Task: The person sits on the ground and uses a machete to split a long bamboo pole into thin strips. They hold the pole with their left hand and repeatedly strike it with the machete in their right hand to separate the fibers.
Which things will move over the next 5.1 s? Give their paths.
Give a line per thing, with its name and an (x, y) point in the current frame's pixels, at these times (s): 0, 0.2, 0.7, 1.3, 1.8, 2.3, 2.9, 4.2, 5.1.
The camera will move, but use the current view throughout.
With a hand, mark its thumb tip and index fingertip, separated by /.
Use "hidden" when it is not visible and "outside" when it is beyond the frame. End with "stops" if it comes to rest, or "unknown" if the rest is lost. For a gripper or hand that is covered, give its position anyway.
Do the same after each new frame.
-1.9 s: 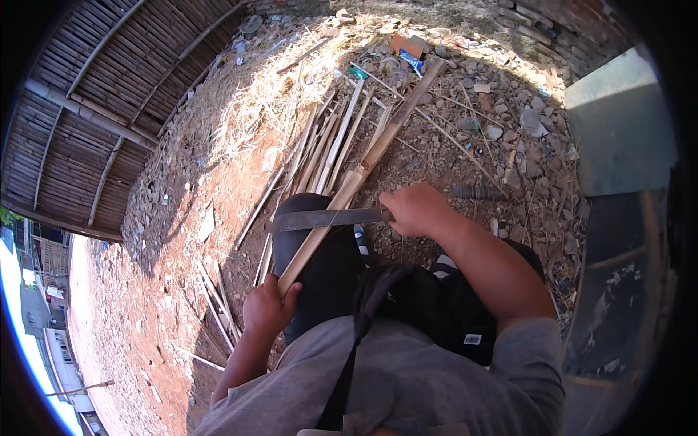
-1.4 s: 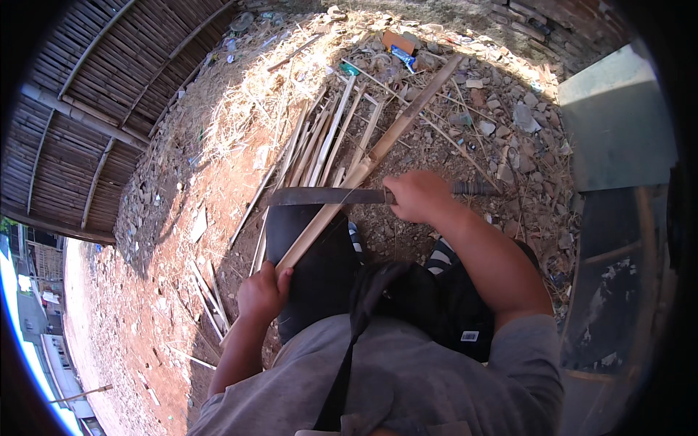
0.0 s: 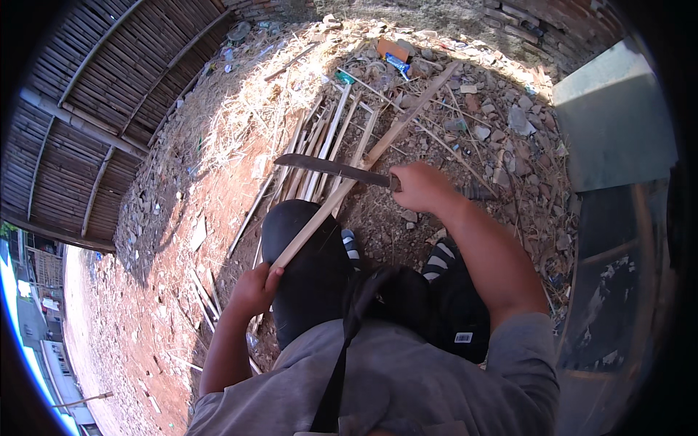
machete: (342, 170) (337, 196) (366, 153) (385, 117) (352, 187) (345, 176) (349, 168) (348, 173) (349, 167)
long bamboo strip: (360, 172) (360, 180) (361, 179) (353, 167) (342, 210) (333, 204) (333, 205) (333, 201) (336, 198)
left hand: (282, 271)/(268, 277) (287, 277)/(271, 278) (281, 276)/(273, 280) (275, 284)/(266, 287) (261, 312)/(252, 308) (261, 308)/(255, 314) (262, 307)/(253, 312) (262, 305)/(254, 310) (255, 297)/(248, 307)
right hand: (400, 194)/(400, 187) (395, 203)/(394, 193) (413, 197)/(411, 190) (422, 172)/(424, 157) (414, 200)/(413, 190) (405, 203)/(407, 194) (409, 194)/(412, 185) (409, 200)/(410, 185) (411, 195)/(411, 176)

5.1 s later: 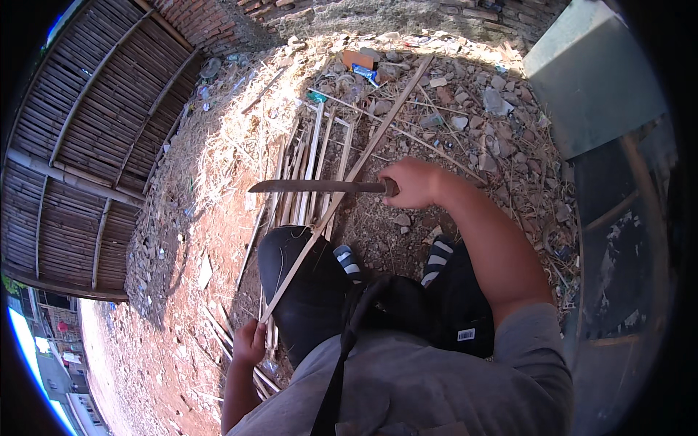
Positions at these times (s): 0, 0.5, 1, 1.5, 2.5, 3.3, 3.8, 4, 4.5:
machete: (327, 186) (328, 221) (358, 149) (356, 163) (373, 118) (397, 136) (396, 135) (339, 204) (354, 159)
long bamboo strip: (325, 218) (329, 224) (322, 218) (331, 219) (324, 219) (326, 219) (322, 223) (321, 234) (313, 230)
left hand: (262, 324)/(258, 334) (259, 324)/(255, 337) (262, 322)/(257, 335) (261, 320)/(255, 333) (258, 323)/(251, 337) (257, 323)/(248, 332) (251, 324)/(242, 334) (250, 326)/(241, 335) (247, 327)/(240, 336)
right hand: (392, 202)/(390, 184) (392, 212)/(390, 196) (411, 194)/(408, 184) (416, 190)/(408, 173) (414, 166)/(418, 144) (425, 164)/(425, 158) (422, 171)/(421, 162) (400, 197)/(400, 184) (416, 177)/(413, 167)

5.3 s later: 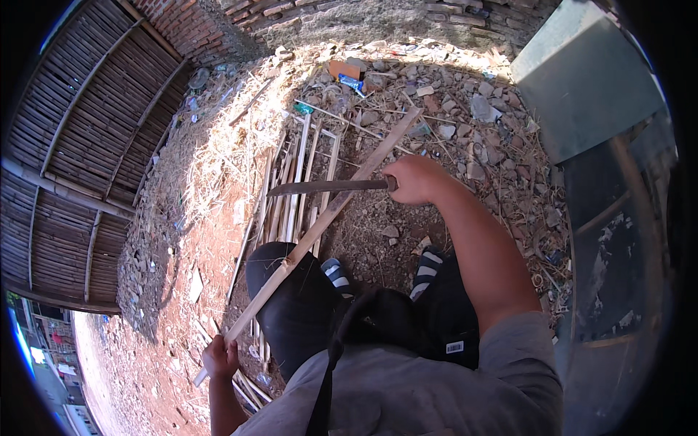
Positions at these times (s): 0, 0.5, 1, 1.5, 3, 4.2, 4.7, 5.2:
machete: (336, 185) (391, 98) (326, 192) (334, 173) (319, 204) (303, 254) (308, 217) (340, 163)
long bamboo strip: (304, 246) (290, 222) (296, 230) (316, 231) (315, 224) (313, 205) (317, 202) (318, 205)
left hand: (233, 341)/(225, 348) (249, 341)/(239, 344) (258, 334)/(250, 343) (269, 328)/(257, 338) (265, 321)/(261, 335) stops
right hand: (403, 188)/(400, 181) (422, 154)/(427, 139) (387, 204)/(384, 197) (391, 201)/(386, 190) (376, 219)/(373, 211) (361, 229)/(363, 216) (370, 212)/(371, 201) (395, 192)/(396, 184)

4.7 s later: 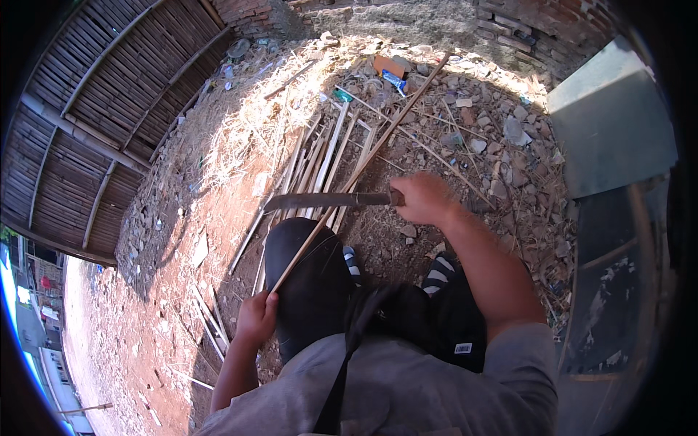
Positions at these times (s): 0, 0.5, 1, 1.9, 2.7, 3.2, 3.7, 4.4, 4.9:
machete: (338, 199) (378, 154) (375, 164) (394, 145) (352, 180) (383, 156) (397, 134) (386, 148) (417, 98)
long bamboo strip: (347, 187) (348, 190) (344, 207) (332, 212) (338, 215) (335, 213) (334, 216) (329, 219) (345, 209)
left hand: (275, 290)/(269, 304) (273, 293)/(266, 307) (266, 299)/(260, 313) (257, 303)/(253, 315) (263, 305)/(262, 325) (260, 304)/(261, 324) (259, 307)/(256, 318) (253, 314)/(249, 325) (267, 299)/(260, 310)
right hand: (400, 206)/(402, 195) (426, 192)/(427, 184) (425, 193)/(427, 185) (435, 185)/(435, 177) (409, 197)/(409, 192) (430, 186)/(429, 178) (438, 178)/(436, 172) (445, 171)/(444, 164) (446, 161)/(451, 151)

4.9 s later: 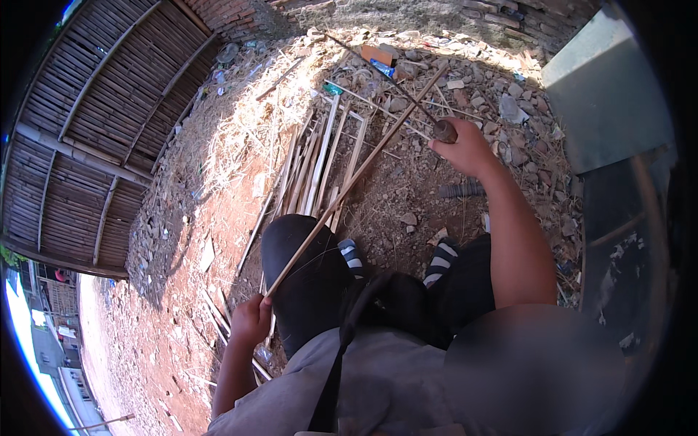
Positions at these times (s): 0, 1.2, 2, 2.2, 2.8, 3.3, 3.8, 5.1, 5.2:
machete: (395, 84) (352, 154) (323, 222) (334, 192) (336, 192) (339, 178) (337, 157) (565, 81) (568, 82)
long bamboo strip: (337, 203) (343, 190) (336, 180) (335, 181) (332, 180) (314, 176) (301, 196) (489, 69) (461, 54)
left hand: (268, 299)/(262, 310) (279, 289)/(272, 302) (270, 278)/(272, 307) (270, 277)/(272, 306) (269, 276)/(273, 304) (257, 276)/(255, 292) (265, 209)/(241, 204) (403, 149)/(396, 150) (377, 134)/(367, 139)
right hand: (430, 145)/(436, 134) (406, 184)/(405, 178) (382, 206)/(382, 197) (388, 199)/(390, 189) (395, 190)/(396, 182) (400, 178)/(399, 168) (383, 196)/(374, 163) (504, 93)/(507, 97) (509, 94)/(511, 99)

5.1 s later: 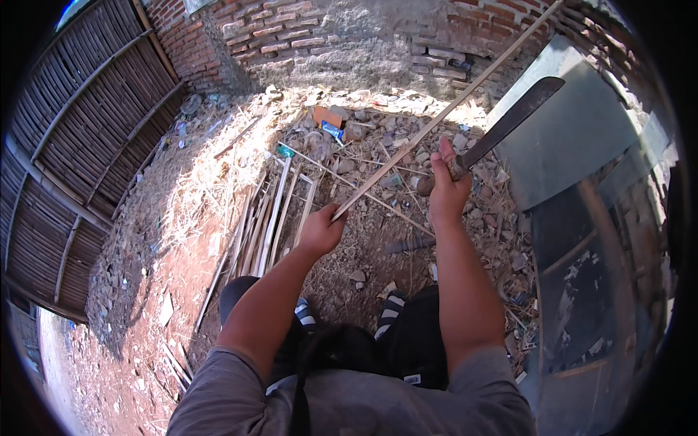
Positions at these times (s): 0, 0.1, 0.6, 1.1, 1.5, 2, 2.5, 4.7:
machete: (496, 133) (500, 133) (282, 230) (275, 271) (276, 269) (294, 232) (295, 219) (304, 226)
long bamboo strip: (425, 131) (399, 120) (303, 232) (291, 255) (296, 258) (292, 251) (293, 244) (300, 249)
left hand: (345, 214)/(340, 215) (320, 202)/(312, 206) (228, 339)/(219, 354) (237, 365)/(227, 375) (237, 366)/(226, 376) (236, 361)/(226, 373) (233, 362)/(223, 372) (232, 366)/(221, 373)
right hand: (436, 155)/(439, 158) (442, 155)/(444, 158) (335, 252)/(338, 235) (334, 268)/(335, 261) (337, 261)/(336, 255) (341, 250)/(344, 245) (352, 245)/(351, 237) (356, 239)/(361, 228)

